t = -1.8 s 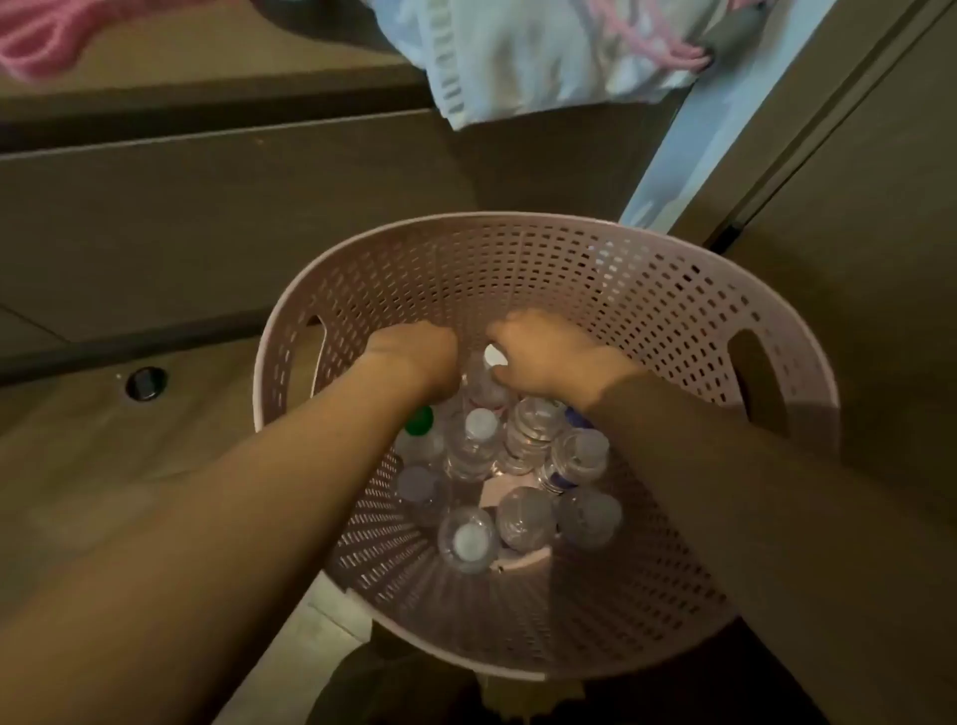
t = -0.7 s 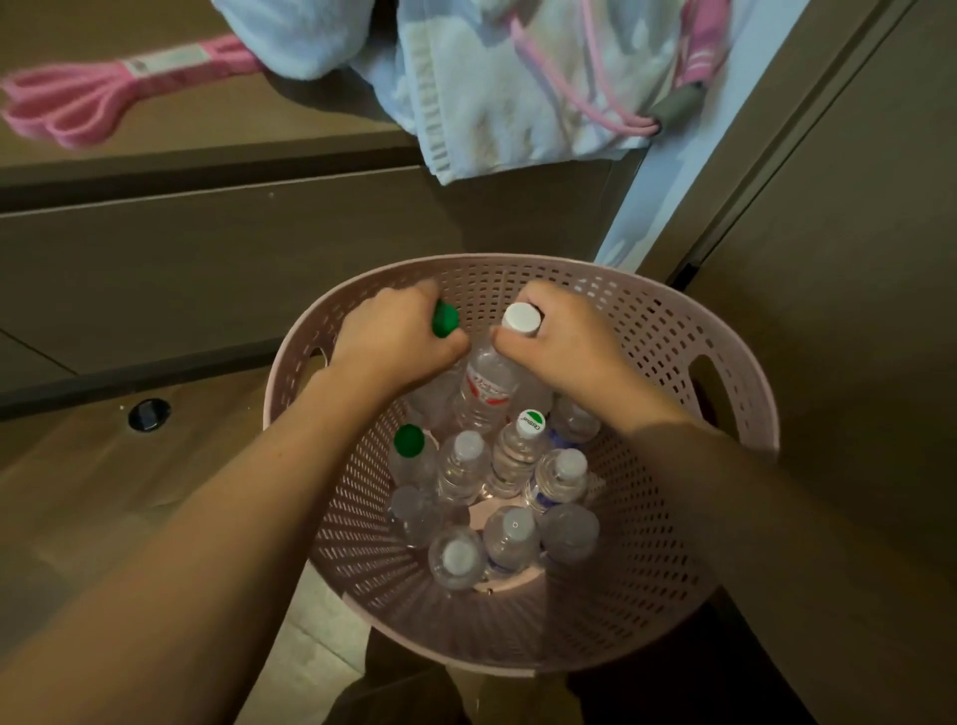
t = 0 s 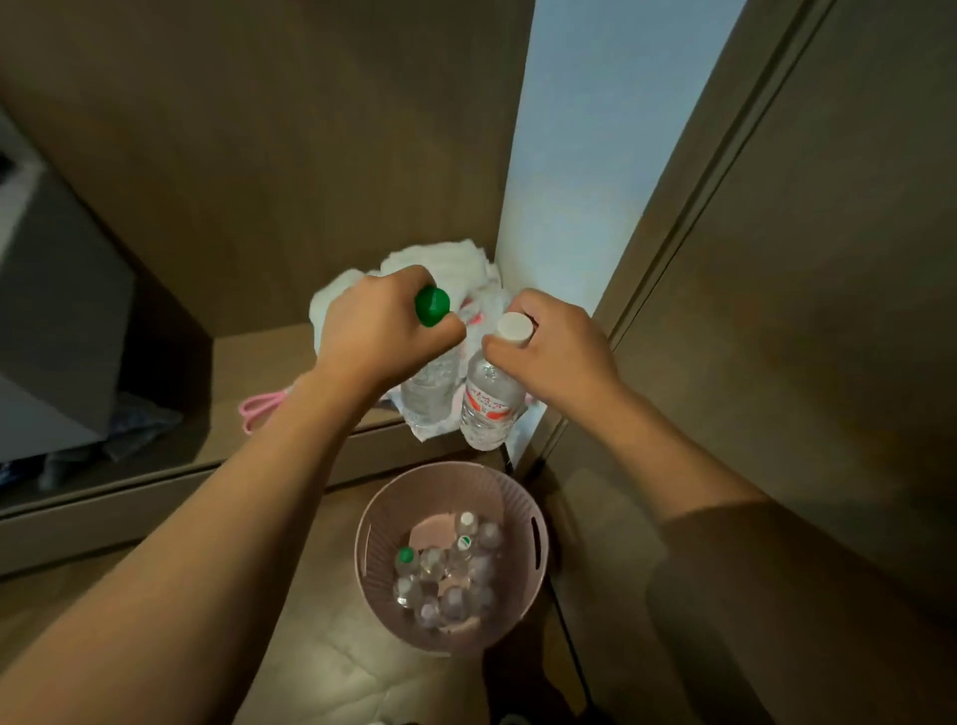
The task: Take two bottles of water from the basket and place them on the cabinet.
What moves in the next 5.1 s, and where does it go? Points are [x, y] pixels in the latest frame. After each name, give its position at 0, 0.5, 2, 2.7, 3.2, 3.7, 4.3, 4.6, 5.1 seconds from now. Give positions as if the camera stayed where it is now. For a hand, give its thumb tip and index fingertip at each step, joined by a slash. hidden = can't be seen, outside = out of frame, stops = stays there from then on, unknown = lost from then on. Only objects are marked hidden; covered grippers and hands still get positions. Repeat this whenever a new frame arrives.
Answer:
green-capped clear water bottle: [431, 368] [335, 173] hidden hidden hidden hidden hidden hidden hidden
white-capped red-label water bottle: [493, 392] [605, 217] hidden hidden hidden hidden hidden hidden hidden
left hand: [451, 315]/[427, 312] outside unknown
right hand: [483, 339]/[504, 332] outside unknown

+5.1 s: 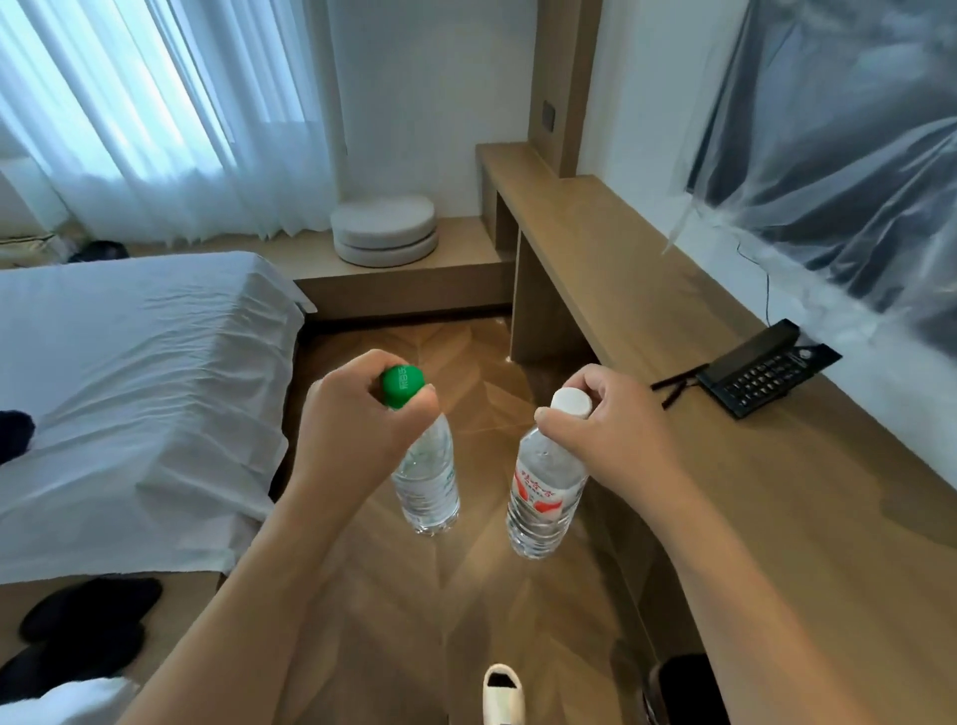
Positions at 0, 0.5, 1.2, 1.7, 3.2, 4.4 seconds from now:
green-capped clear water bottle: [422, 456] [417, 261] [417, 151] [440, 124] [540, 125] [542, 123]
white-capped red-label water bottle: [547, 480] [501, 278] [465, 166] [478, 138] [563, 129] [563, 133]
left hand: [428, 390]/[420, 390] [418, 219]/[412, 216] [420, 129]/[417, 127] [443, 109]/[440, 107] [545, 119]/[543, 120] [548, 114]/[552, 113]
right hand: [533, 409]/[559, 407] [491, 238]/[506, 236] [465, 149]/[475, 147] [479, 127]/[487, 130] [569, 125]/[574, 126] [565, 130]/[574, 132]

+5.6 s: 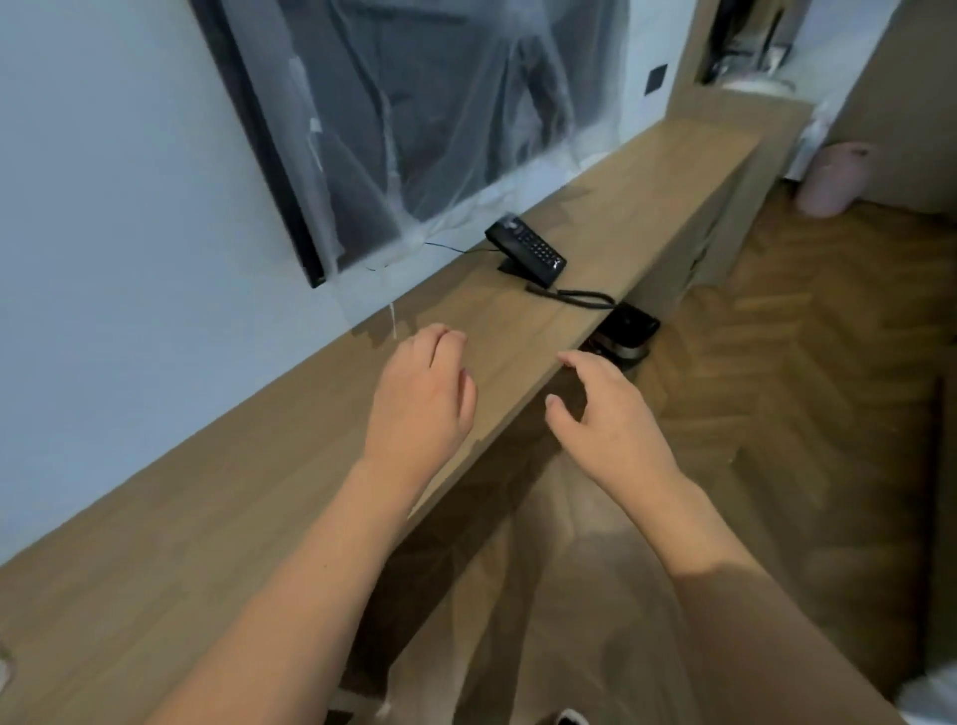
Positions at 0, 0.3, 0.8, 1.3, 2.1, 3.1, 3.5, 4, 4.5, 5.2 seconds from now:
left hand: [462, 373]/[460, 340] [679, 329]/[674, 300] [829, 248]/[832, 231] [912, 167]/[914, 156] outside outside outside outside outside outside
right hand: [548, 392]/[557, 346] [777, 362]/[789, 318] [911, 287]/[934, 256] outside outside outside outside outside outside outside

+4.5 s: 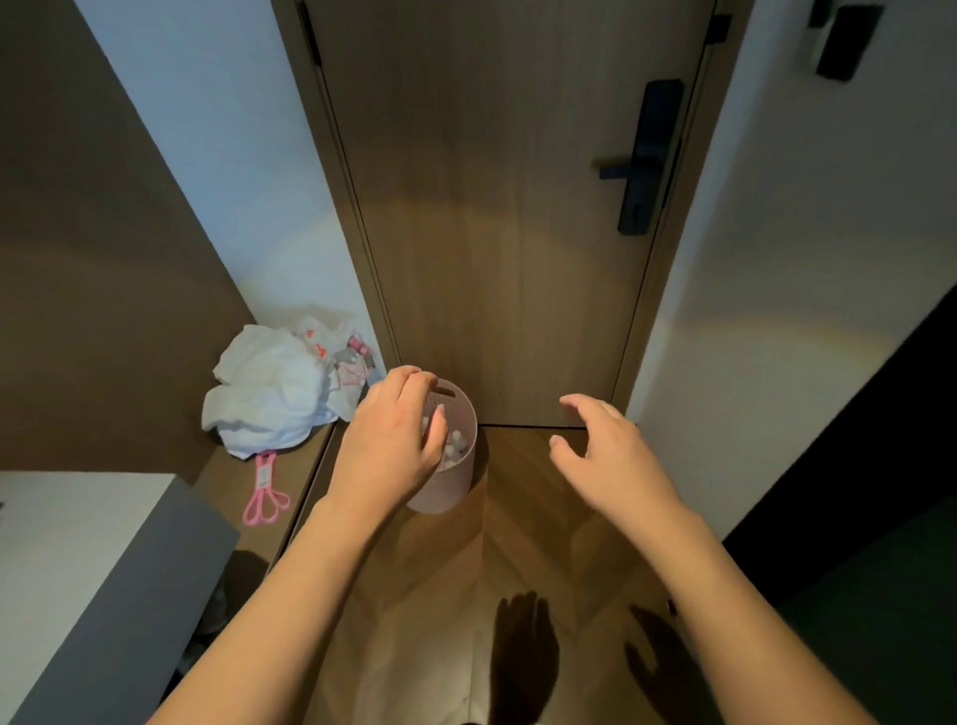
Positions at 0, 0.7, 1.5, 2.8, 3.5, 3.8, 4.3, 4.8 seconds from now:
white-capped red-label water bottle: hidden hidden [399, 310] [397, 401] [364, 262] [360, 282] [347, 313] [300, 502]
blue-label water bottle: hidden hidden [408, 305] [416, 385] [387, 241] [377, 250] [352, 290] [277, 441]
left hand: [436, 411]/[428, 386] [445, 236]/[440, 230] [371, 297]/[362, 300] [399, 386]/[389, 389] [354, 241]/[345, 246] [350, 259]/[343, 266] [329, 294]/[321, 300] [263, 486]/[254, 494]
right hand: [550, 431]/[559, 389] [500, 241]/[504, 229] [407, 289]/[395, 288] [413, 383]/[411, 379] [376, 238]/[378, 232] [366, 245]/[365, 239] [336, 287]/[327, 282] [250, 442]/[227, 436]

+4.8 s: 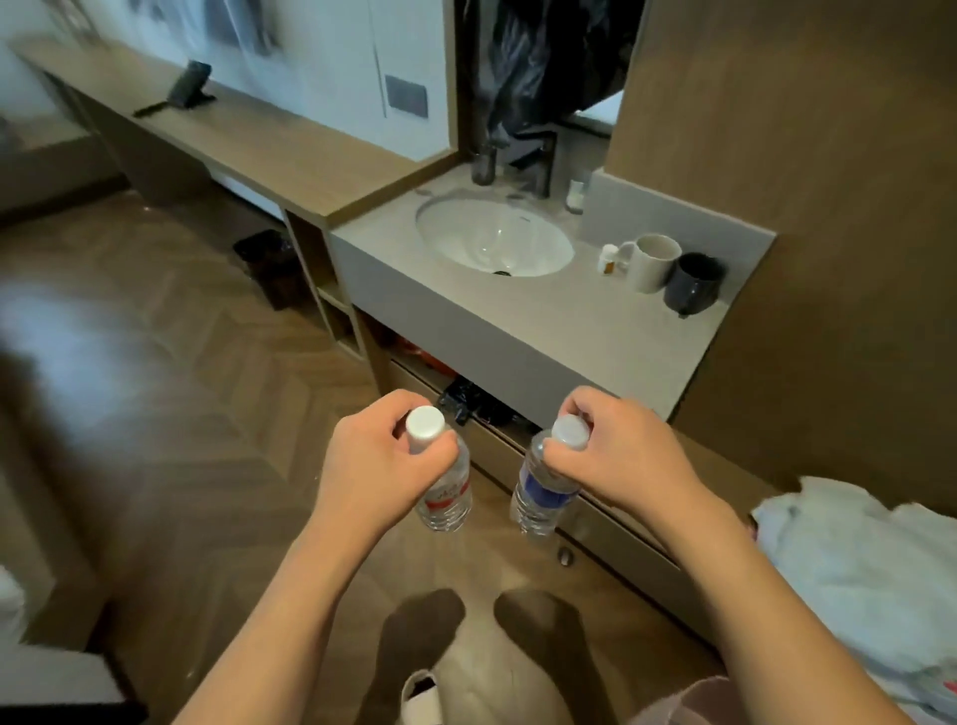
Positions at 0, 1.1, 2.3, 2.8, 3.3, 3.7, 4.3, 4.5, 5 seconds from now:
white-capped red-label water bottle: [438, 474] [124, 200] outside outside outside outside outside outside outside
blue-label water bottle: [547, 480] [196, 198] [47, 97] [6, 75] outside outside outside outside outside
left hand: [452, 438]/[442, 428] [111, 165]/[101, 158] outside outside outside outside outside outside outside
right hand: [538, 445]/[560, 427] [168, 165]/[183, 162] [20, 70]/[32, 70] outside outside outside outside outside outside

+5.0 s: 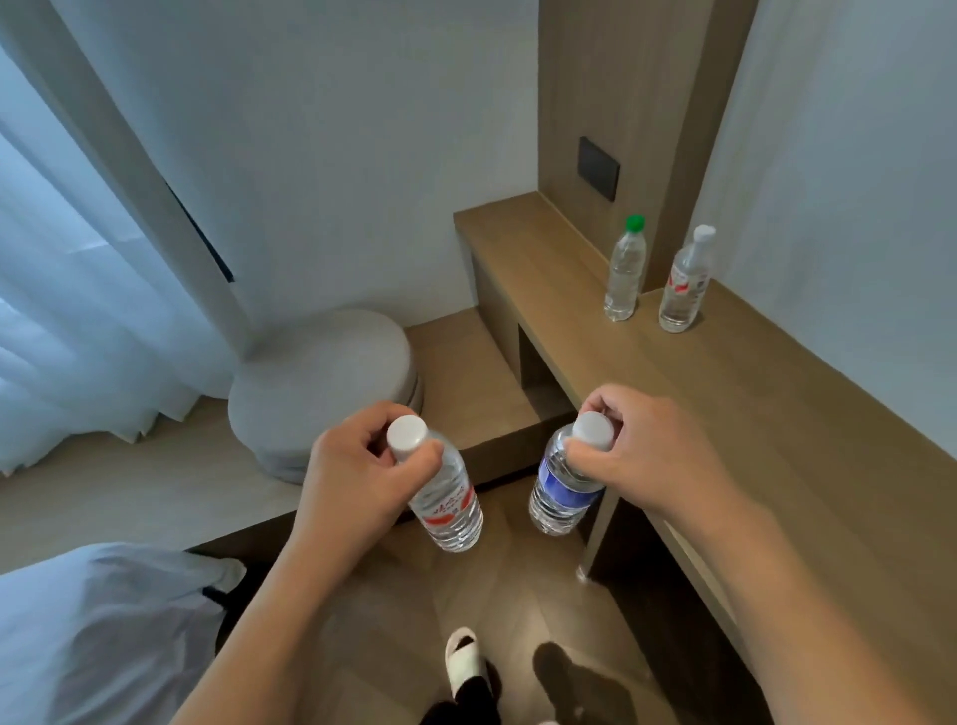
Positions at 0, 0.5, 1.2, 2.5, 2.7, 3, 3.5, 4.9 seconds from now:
white-capped red-label water bottle: [438, 487] [455, 295] [551, 246] [580, 258] [575, 259] [575, 259] [575, 259] hidden
blue-label water bottle: [570, 477] [555, 317] [596, 277] [611, 285] [609, 285] [609, 285] [609, 285] hidden
left hand: [434, 447]/[426, 436] [462, 259]/[458, 250] [559, 218]/[556, 213] [588, 236]/[585, 230] [582, 221]/[583, 201] [596, 220]/[610, 202] [682, 338]/[715, 329] unknown
right hand: [565, 447]/[584, 431] [551, 286]/[568, 280] [595, 246]/[609, 243] [608, 248]/[623, 252] [609, 251]/[628, 246] [608, 258]/[643, 242] [666, 397]/[735, 403] unknown

